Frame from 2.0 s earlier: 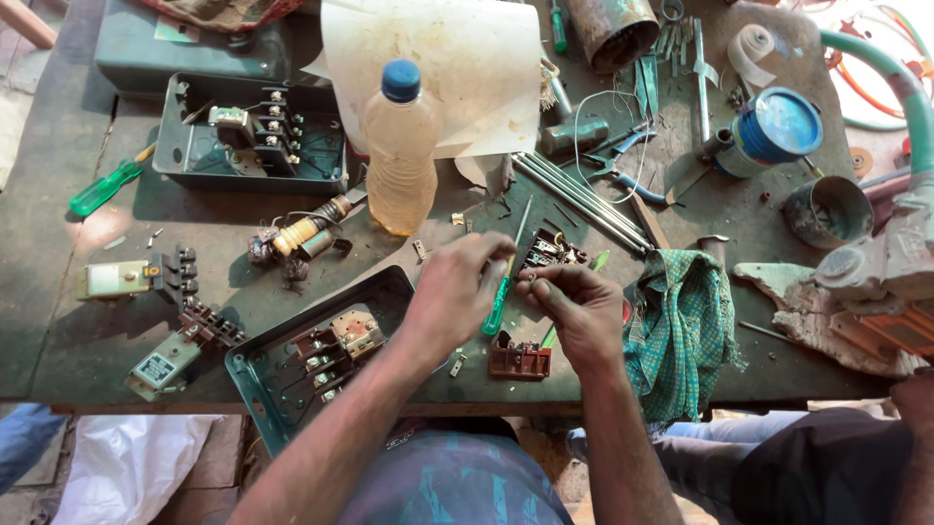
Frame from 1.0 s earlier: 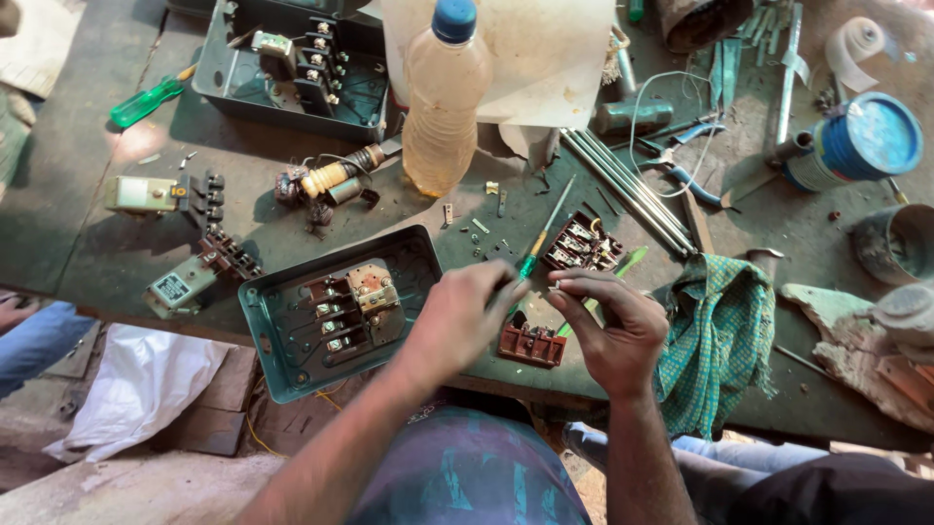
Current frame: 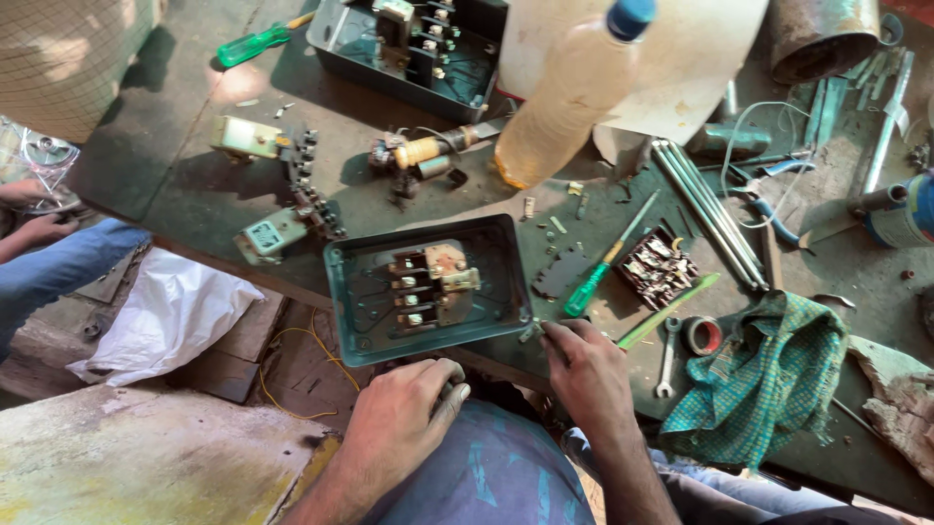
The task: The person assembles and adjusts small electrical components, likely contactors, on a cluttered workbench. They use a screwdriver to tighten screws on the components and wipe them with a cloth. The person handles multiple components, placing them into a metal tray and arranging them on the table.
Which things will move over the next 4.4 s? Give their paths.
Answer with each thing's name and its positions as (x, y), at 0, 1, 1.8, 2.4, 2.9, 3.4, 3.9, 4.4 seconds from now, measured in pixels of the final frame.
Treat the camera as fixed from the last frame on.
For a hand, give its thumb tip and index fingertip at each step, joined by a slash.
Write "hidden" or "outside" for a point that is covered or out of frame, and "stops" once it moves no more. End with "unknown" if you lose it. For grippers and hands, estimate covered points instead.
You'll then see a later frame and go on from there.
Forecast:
small metal contact strip: (528, 332) (314, 277) (426, 322) (472, 309) (447, 324) (422, 319) (414, 313) (404, 316)
left hand: (467, 392)/(455, 381) (294, 325)/(261, 279) (459, 375)/(460, 327) (465, 336)/(463, 314) (446, 344)/(444, 325) (429, 342)/(428, 320) (423, 336)/(422, 315) (413, 338)/(415, 317)
right hand: (544, 340)/(546, 323) (434, 300)/(437, 283) (495, 364)/(498, 345) (570, 307)/(566, 293) (563, 253)/(570, 241) (567, 259)/(561, 243) (573, 255)/(553, 246) (552, 264)/(552, 241)

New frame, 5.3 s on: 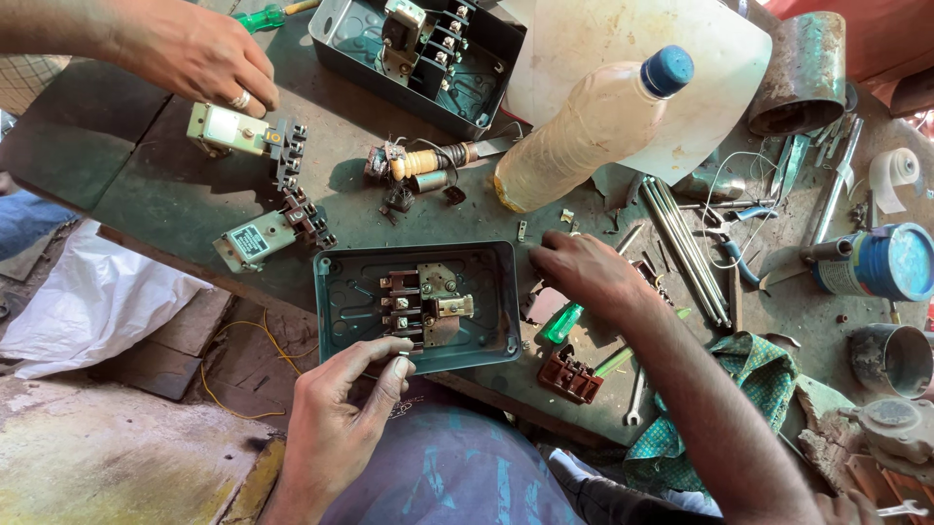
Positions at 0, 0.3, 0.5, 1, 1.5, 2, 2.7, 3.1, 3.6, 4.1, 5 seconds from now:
dark green metal box with contactor: (417, 308) (417, 308) (417, 308) (417, 308) (417, 308) (417, 308) (417, 308) (417, 308) (417, 308) (417, 308) (459, 319)
small metal contact strip: (401, 353) (391, 356) (394, 357) (390, 361) (398, 350) (463, 324) (458, 378) (465, 379) (464, 365) (298, 357) (446, 266)
left hand: (405, 367)/(406, 342) (392, 370)/(395, 345) (396, 370)/(398, 346) (392, 373)/(395, 349) (395, 362)/(402, 343) (456, 316)/(471, 322) (446, 376)/(470, 379) (459, 388)/(479, 387) (453, 365)/(471, 364) (299, 366)/(302, 351) (445, 272)/(438, 258)
right hand: (547, 278)/(545, 265) (540, 277)/(539, 259) (540, 279)/(543, 264) (541, 285)/(541, 262) (542, 285)/(553, 269) (461, 428)/(471, 399) (450, 444)/(451, 435) (447, 453)/(447, 427) (491, 444)/(494, 440) (527, 327)/(536, 319) (545, 370)/(554, 360)

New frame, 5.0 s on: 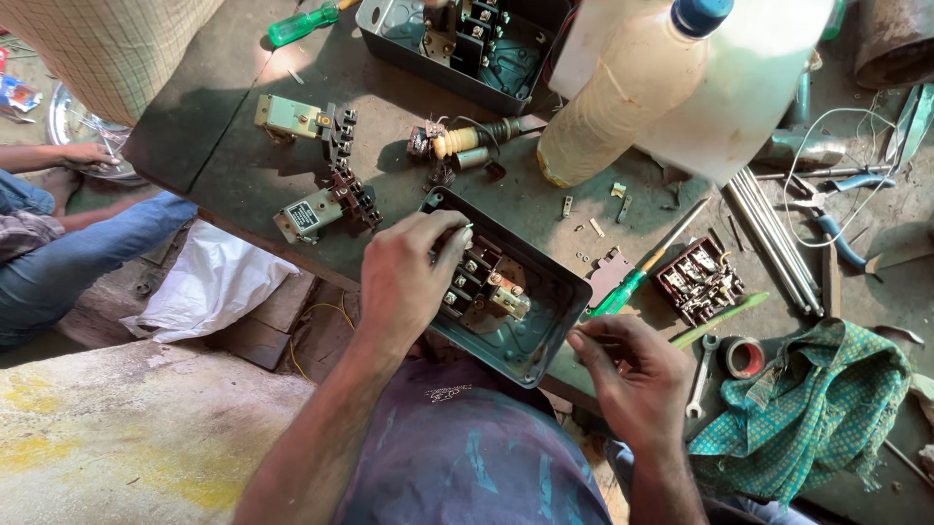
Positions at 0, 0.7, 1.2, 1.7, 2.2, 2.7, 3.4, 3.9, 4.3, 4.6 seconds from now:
dark green metal box with contactor: (493, 289) (514, 283) (502, 290) (486, 284) (480, 285) (477, 282) (463, 277) (474, 281) (497, 279) (508, 278)
small metal contact strip: (468, 227) (500, 220) (534, 271) (554, 230) (555, 322) (527, 302) (511, 302) (534, 289) (538, 298) (542, 298)
left hand: (466, 234)/(461, 220) (499, 230)/(497, 217) (535, 266)/(544, 252) (484, 354)/(389, 294) (412, 294)/(425, 228) (461, 231)/(499, 197) (488, 322)/(481, 298) (503, 315)/(493, 304) (525, 315)/(520, 299) (542, 321)/(532, 299)
right hand: (577, 340)/(588, 330) (586, 313)/(595, 301) (571, 290)/(544, 276) (568, 237)/(564, 230) (567, 334)/(563, 329) (545, 303)/(545, 304) (521, 303)/(528, 301) (554, 305)/(545, 282) (555, 307)/(552, 294) (562, 300)/(552, 293)

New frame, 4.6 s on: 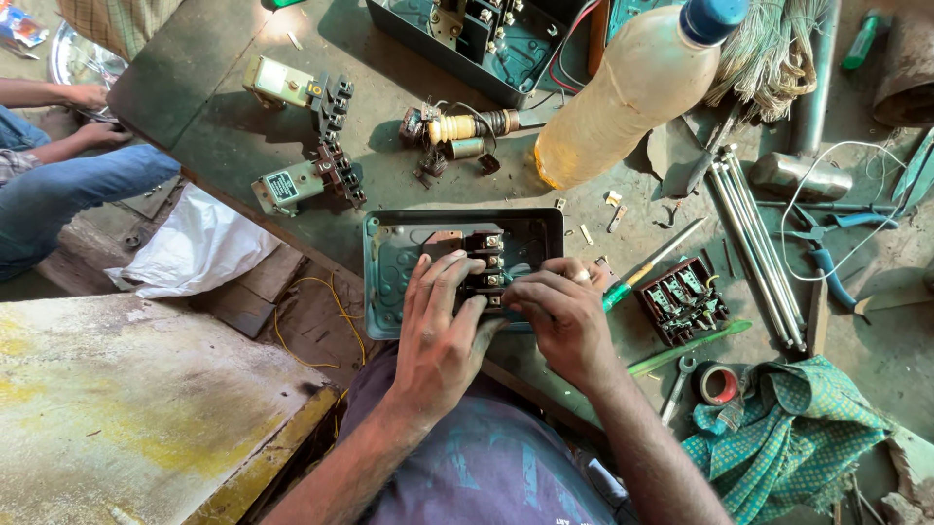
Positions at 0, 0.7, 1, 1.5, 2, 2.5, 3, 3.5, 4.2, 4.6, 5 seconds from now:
dark green metal box with contactor: (464, 274) (465, 273) (465, 273) (463, 274) (444, 260) (384, 243) (404, 262) (471, 274) (478, 280) stops
green-handled flat screwdriver: (287, 1) (287, 1) (287, 1) (287, 1) (287, 1) outside (393, 131) (562, 405) (545, 387) (544, 385) (549, 378)
left hand: (495, 323)/(486, 300) (506, 316)/(488, 296) (488, 322)/(478, 301) (489, 325)/(483, 300) (472, 307)/(461, 292) (435, 299)/(433, 273) (429, 307)/(423, 296) (482, 310)/(466, 311) (485, 328)/(469, 304) (483, 330)/(470, 310) (488, 330)/(474, 320)
right hand: (520, 303)/(510, 295) (518, 295)/(526, 293) (500, 312)/(521, 301) (501, 351)/(514, 310) (495, 311)/(502, 284) outside (341, 151)/(344, 108) (577, 430)/(598, 400) (567, 409)/(581, 383) (568, 407)/(579, 383) (584, 391)/(593, 379)

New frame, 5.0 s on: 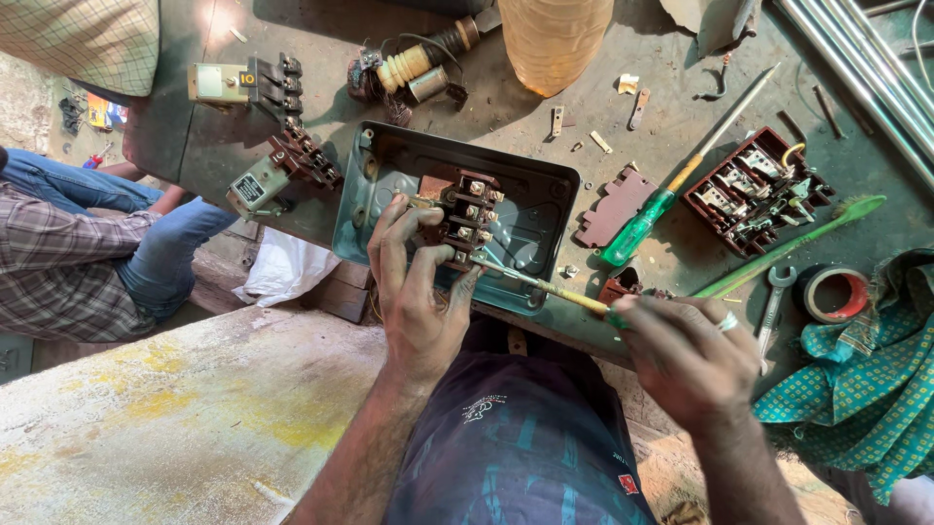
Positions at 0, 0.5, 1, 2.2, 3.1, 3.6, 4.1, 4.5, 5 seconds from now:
dark green metal box with contactor: (457, 219) (456, 219) (455, 219) (455, 219) (456, 220) (454, 218) (446, 215) (447, 208) (448, 202)
green-handled flat screwdriver: (598, 308) (603, 303) (602, 301) (606, 295) (606, 295) (609, 281) (607, 269) (606, 258) (614, 251)
left hand: (485, 271)/(460, 263) (485, 271)/(460, 266) (481, 271)/(458, 264) (484, 273)/(452, 270) (485, 276)/(458, 272) (485, 271)/(452, 269) (481, 259)/(442, 258) (481, 248)/(448, 246) (474, 240)/(457, 231)
right hand: (622, 318)/(625, 303) (609, 320)/(631, 301) (607, 326)/(631, 292) (640, 304)/(630, 296) (611, 323)/(627, 296) (623, 297)/(631, 285) (607, 312)/(619, 277) (610, 292)/(612, 272) (604, 279)/(605, 267)

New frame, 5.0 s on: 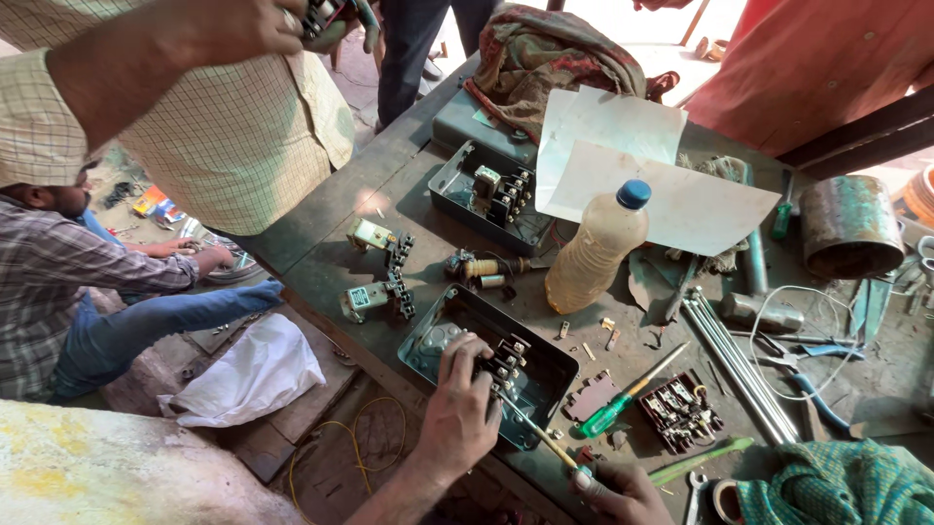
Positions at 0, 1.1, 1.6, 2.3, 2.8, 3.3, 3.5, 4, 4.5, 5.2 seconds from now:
green-handled flat screwdriver: (572, 465) (576, 460) (577, 476) (577, 472) (576, 474) (594, 467) (588, 466) (590, 458) (591, 462) (693, 503)
left hand: (498, 399)/(488, 388) (499, 398)/(492, 390) (502, 415)/(488, 401) (504, 412)/(492, 402) (505, 406)/(497, 399) (514, 409)/(488, 387) (517, 407)/(493, 378) (515, 406)/(506, 389) (516, 407)/(506, 389) (514, 387)/(497, 379)
right hand: (572, 475)/(570, 469) (579, 485)/(587, 466) (579, 504)/(590, 479) (582, 496)/(589, 464) (580, 491)/(587, 464) (599, 490)/(602, 463) (590, 485)/(595, 461) (602, 482)/(601, 448) (593, 486)/(598, 453) outside/(701, 499)

